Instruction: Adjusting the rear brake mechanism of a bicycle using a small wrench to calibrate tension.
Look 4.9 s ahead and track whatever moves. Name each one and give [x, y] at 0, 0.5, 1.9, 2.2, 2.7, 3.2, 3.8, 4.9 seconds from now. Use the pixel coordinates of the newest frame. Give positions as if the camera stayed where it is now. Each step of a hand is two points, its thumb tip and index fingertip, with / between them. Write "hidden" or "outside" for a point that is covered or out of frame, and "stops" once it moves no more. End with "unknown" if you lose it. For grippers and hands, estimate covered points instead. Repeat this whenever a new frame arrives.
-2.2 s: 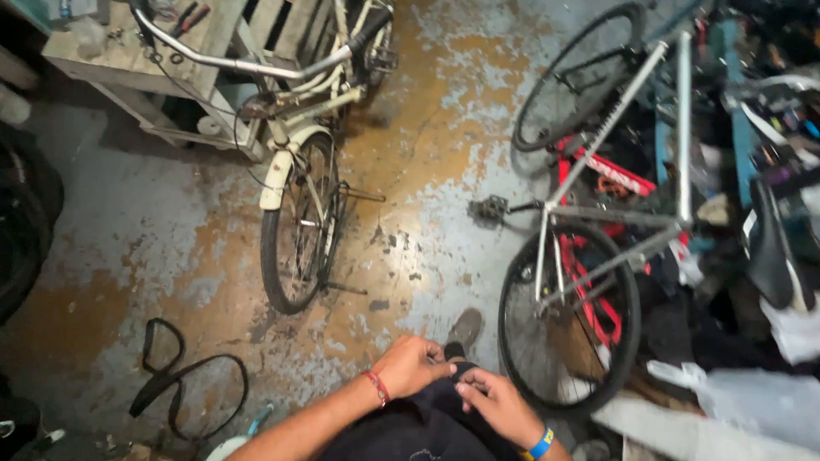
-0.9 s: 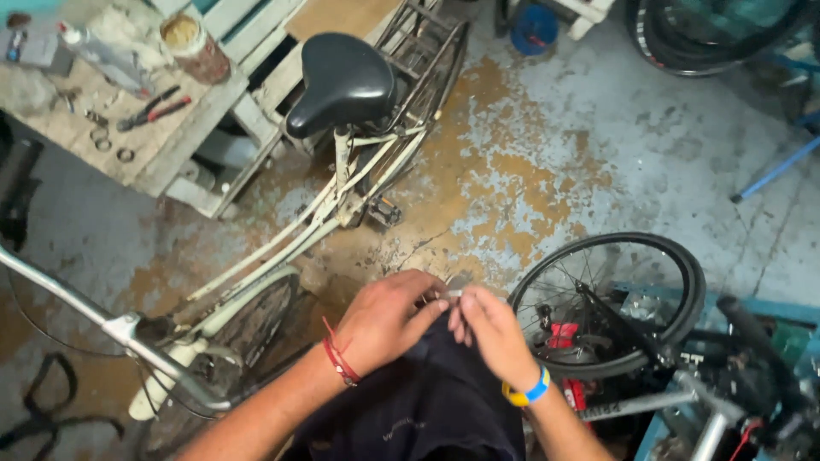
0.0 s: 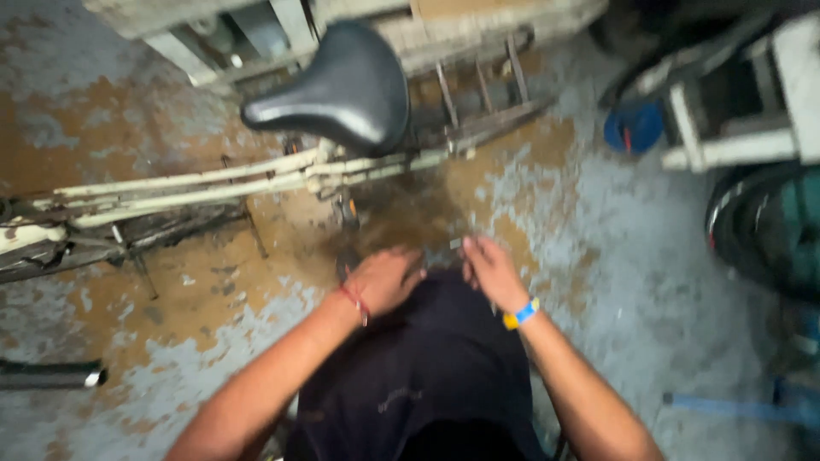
silver L-shaped hex key: [456, 243] [463, 172] [455, 181] [448, 177] [448, 164] [436, 157] [441, 159] [440, 175]
left hand: [426, 274]/[422, 255] [465, 206]/[451, 190] [408, 158]/[404, 161] [411, 158]/[407, 156] [419, 153]/[412, 149] stops
right hand: [469, 239]/[463, 257] [471, 172]/[464, 181] [439, 152]/[437, 161] [435, 147]/[433, 158] [436, 144]/[431, 151] [431, 140]/[425, 145] [430, 138]/[427, 144] [430, 139]/[424, 153]

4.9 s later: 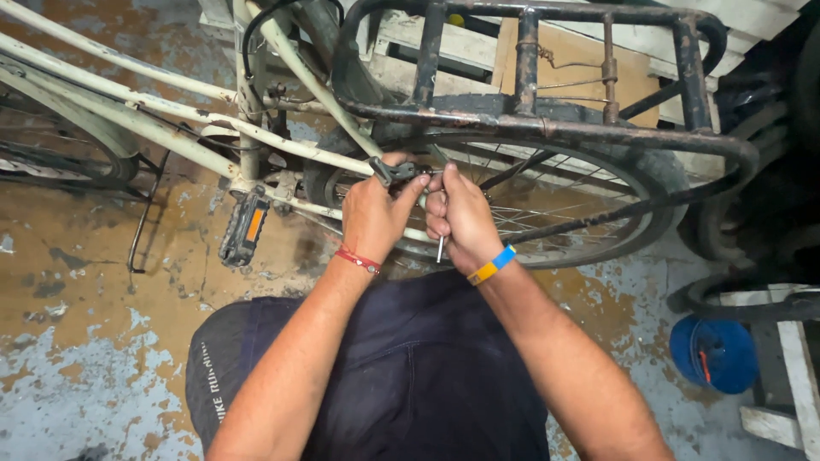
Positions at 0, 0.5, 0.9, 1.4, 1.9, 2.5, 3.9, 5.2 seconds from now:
silver L-shaped hex key: [441, 237] [444, 179] [443, 169] [448, 168] [490, 161] [489, 155] [496, 161] [487, 170]
left hand: [422, 181]/[412, 162] [415, 167]/[412, 164] [416, 165]/[414, 159] [414, 164]/[407, 153] [448, 186]/[462, 177] [446, 158]/[457, 168] [446, 158]/[459, 166] [446, 164]/[461, 161]
right hand: [453, 163]/[431, 183] [442, 192]/[449, 195] [443, 175]/[446, 174] [449, 165]/[459, 171] [541, 141]/[521, 140] [497, 149]/[501, 141] [529, 166]/[518, 139] [515, 165]/[498, 160]

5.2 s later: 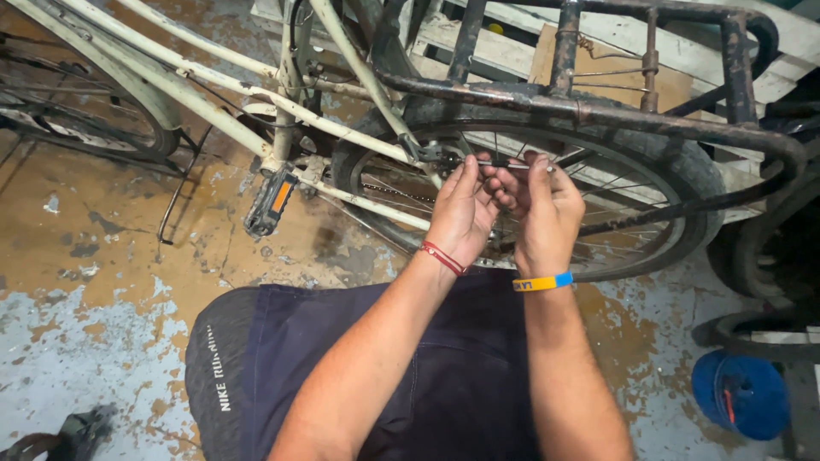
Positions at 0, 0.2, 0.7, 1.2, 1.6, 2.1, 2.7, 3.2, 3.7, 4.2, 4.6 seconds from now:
right hand: [542, 159]/[525, 156] [557, 158]/[533, 171] [549, 152]/[539, 155] [570, 143]/[547, 140] [530, 149]/[531, 136] [532, 152]/[520, 141] [541, 170]/[551, 137] [555, 155]/[530, 167] [575, 158]/[549, 152] [535, 144]/[525, 141] [537, 160]/[525, 144]

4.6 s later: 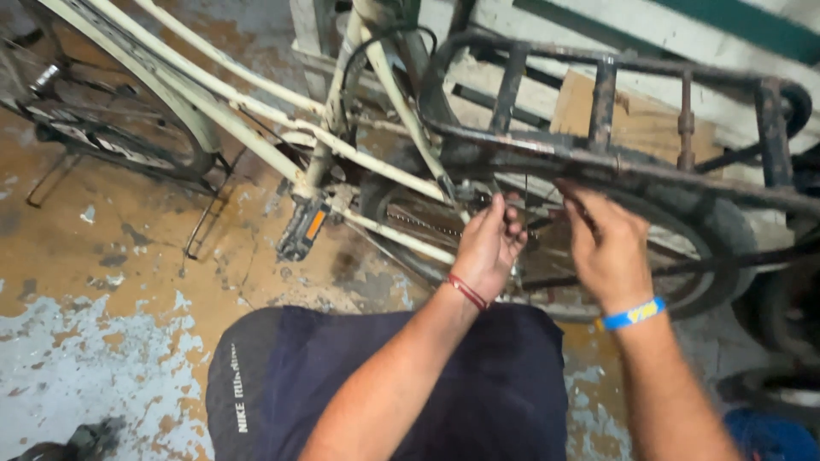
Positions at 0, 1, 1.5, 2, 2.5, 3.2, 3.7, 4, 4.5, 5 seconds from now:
right hand: [568, 203]/[556, 187] [601, 214]/[580, 202] [615, 176]/[588, 203] [572, 197]/[560, 216] [568, 210]/[557, 189] [593, 212]/[584, 198] [576, 216]/[555, 237] [573, 203]/[566, 199] [574, 215]/[561, 232] [584, 202]/[587, 259]

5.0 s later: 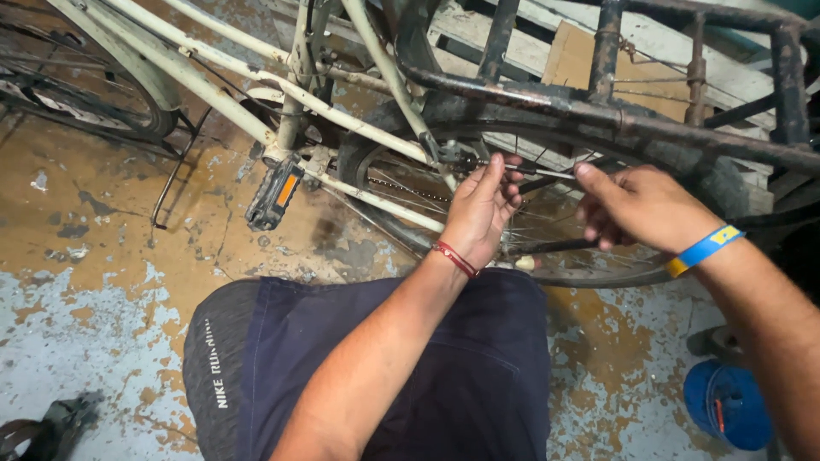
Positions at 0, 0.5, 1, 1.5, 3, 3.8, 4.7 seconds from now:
right hand: [578, 164]/[578, 226] [601, 183]/[571, 167] [572, 183]/[576, 164] [574, 169]/[570, 186] [561, 181]/[548, 166] [582, 173]/[577, 173] [585, 137]/[543, 193]

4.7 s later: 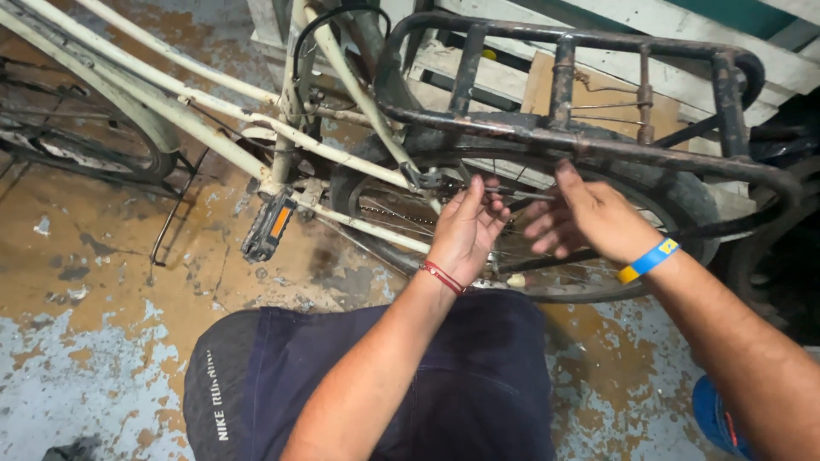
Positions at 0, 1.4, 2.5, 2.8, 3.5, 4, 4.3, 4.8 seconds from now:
silver L-shaped hex key: [528, 195] [521, 188] [524, 198] [524, 224] [499, 272] [473, 266] [443, 250] [412, 233]
left hand: [477, 178]/[493, 185] [478, 180]/[496, 185] [483, 180]/[501, 183] [484, 196]/[502, 202] [481, 232]/[488, 237] [455, 223]/[463, 232] [436, 210]/[451, 221] [421, 232]/[428, 238]
right hand: [559, 162]/[527, 215] [554, 193]/[552, 188] [552, 195]/[551, 184] [542, 189]/[545, 179] [464, 197]/[458, 181] [461, 194]/[456, 185] [461, 192]/[461, 184] [433, 272]/[432, 266]

